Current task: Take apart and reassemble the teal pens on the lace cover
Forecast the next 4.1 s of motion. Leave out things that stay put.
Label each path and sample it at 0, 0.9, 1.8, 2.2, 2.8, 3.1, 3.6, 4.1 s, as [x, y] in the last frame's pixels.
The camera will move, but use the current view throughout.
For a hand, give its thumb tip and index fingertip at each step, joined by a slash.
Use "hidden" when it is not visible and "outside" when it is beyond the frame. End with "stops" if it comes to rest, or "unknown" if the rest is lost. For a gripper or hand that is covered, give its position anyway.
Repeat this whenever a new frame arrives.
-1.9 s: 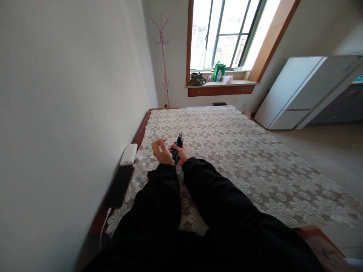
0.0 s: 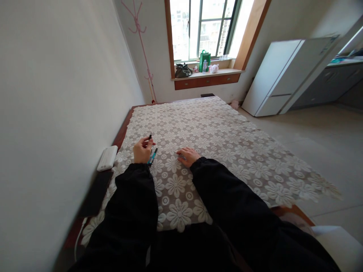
teal pen barrel: [147, 141] [178, 153] [181, 155] [181, 154] [182, 155] [181, 155] [183, 154] [187, 150]
black pen grip section: hidden [171, 148] [176, 155] [176, 154] [176, 156] [175, 156] [174, 156] [171, 153]
left hand: [153, 140]/[153, 139] [175, 148]/[173, 148] [175, 152]/[174, 161] [176, 154]/[176, 157] [178, 156]/[177, 158] [178, 156]/[178, 158] [179, 157]/[178, 155] [172, 153]/[176, 152]
right hand: [178, 159]/[176, 155] [177, 159]/[177, 156] [184, 155]/[184, 156] [184, 156]/[183, 155] [183, 157]/[182, 156] [183, 157]/[182, 156] [183, 156]/[183, 155] [190, 151]/[185, 150]

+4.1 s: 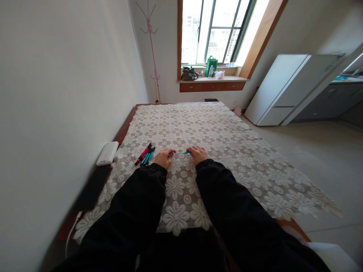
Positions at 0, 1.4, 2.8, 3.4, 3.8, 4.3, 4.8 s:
teal pen barrel: [187, 153] [188, 155] [185, 160] [183, 161] [182, 162] [183, 160] [184, 155]
left hand: [173, 154]/[177, 153] [172, 157]/[176, 155] [178, 161]/[178, 161] [172, 161]/[177, 155] [170, 158]/[178, 154] [172, 159]/[178, 156] [171, 162]/[178, 160]
right hand: [191, 153]/[186, 152] [188, 155]/[187, 156] [185, 161]/[183, 160] [186, 162]/[182, 161] [185, 161]/[180, 163] [187, 160]/[180, 161] [188, 156]/[182, 154]

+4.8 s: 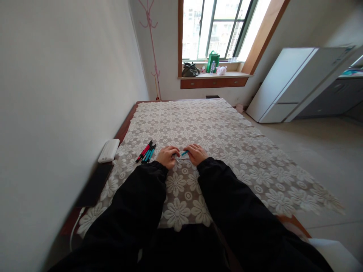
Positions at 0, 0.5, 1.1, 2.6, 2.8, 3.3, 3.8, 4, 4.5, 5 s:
left hand: [173, 159]/[179, 157] [177, 161]/[180, 160] [181, 162]/[181, 161] [181, 153]/[179, 153] [181, 154]/[180, 153] [181, 155]/[181, 153] [180, 155]/[184, 149] [180, 155]/[180, 143] [178, 156]/[183, 148] [178, 157]/[180, 142]
right hand: [189, 153]/[183, 152] [188, 154]/[185, 153] [187, 154]/[185, 153] [184, 155]/[182, 154] [184, 154]/[182, 153] [184, 154]/[182, 153] [184, 153]/[184, 145] [185, 152]/[189, 138] stops

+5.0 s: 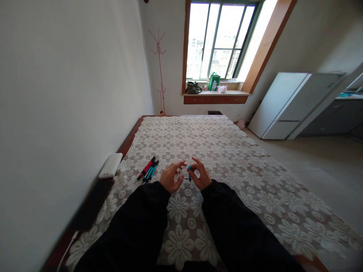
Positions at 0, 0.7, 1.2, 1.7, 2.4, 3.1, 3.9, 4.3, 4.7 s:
left hand: [181, 177]/[184, 161] [181, 180]/[186, 174] [180, 178]/[183, 175] stops
right hand: [190, 171]/[192, 159] [190, 171]/[187, 169] [190, 171]/[185, 170] [190, 171]/[186, 170] [194, 168]/[190, 168] [187, 178]/[187, 178] stops

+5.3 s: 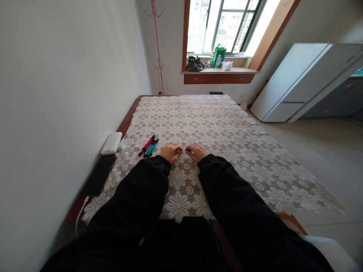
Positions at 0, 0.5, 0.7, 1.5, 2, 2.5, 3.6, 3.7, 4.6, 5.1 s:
black pen grip section: [178, 150] [178, 151] [178, 150] [172, 149] [175, 151] [175, 149] [173, 150] [174, 150] [177, 145] [176, 143]
left hand: [181, 152]/[182, 152] [182, 152]/[184, 151] [183, 152]/[183, 151] [177, 148]/[178, 148] [181, 150]/[181, 150] [180, 150]/[180, 150] [181, 148]/[179, 138] [179, 150]/[178, 139] [174, 146]/[176, 144] [173, 145]/[176, 143]
right hand: [185, 151]/[185, 153] [185, 151]/[185, 152] [185, 151]/[185, 152] [188, 148]/[188, 147] [189, 151]/[183, 146] [189, 150]/[185, 149] [189, 149]/[186, 147] [190, 147]/[188, 145] stops

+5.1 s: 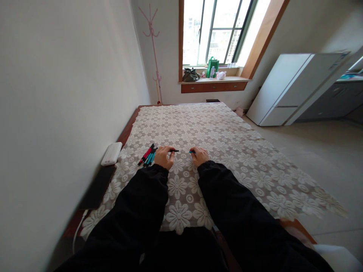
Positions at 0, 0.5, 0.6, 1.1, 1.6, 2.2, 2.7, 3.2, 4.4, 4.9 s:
teal pen barrel: [192, 153] [191, 152] [191, 153] [185, 154] [186, 156] [185, 156] [185, 156] [185, 155] [187, 150] [185, 150]
black pen grip section: [175, 151] [175, 152] [176, 152] [180, 154] [182, 155] [181, 155] [181, 156] [179, 154] stops
left hand: [173, 153]/[175, 151] [173, 153]/[176, 151] [174, 154]/[176, 151] [177, 156]/[179, 153] [178, 156]/[179, 155] [179, 158]/[180, 156] [178, 157]/[179, 155] [177, 152]/[176, 157] [175, 150]/[174, 156] [173, 149]/[170, 160]
right hand: [192, 154]/[189, 152] [191, 154]/[189, 152] [191, 154]/[188, 153] [187, 156]/[183, 155] [187, 159]/[185, 156] [187, 158]/[185, 158] [185, 158]/[184, 156] [184, 156]/[184, 156] [192, 148]/[192, 147] [193, 147]/[193, 153]

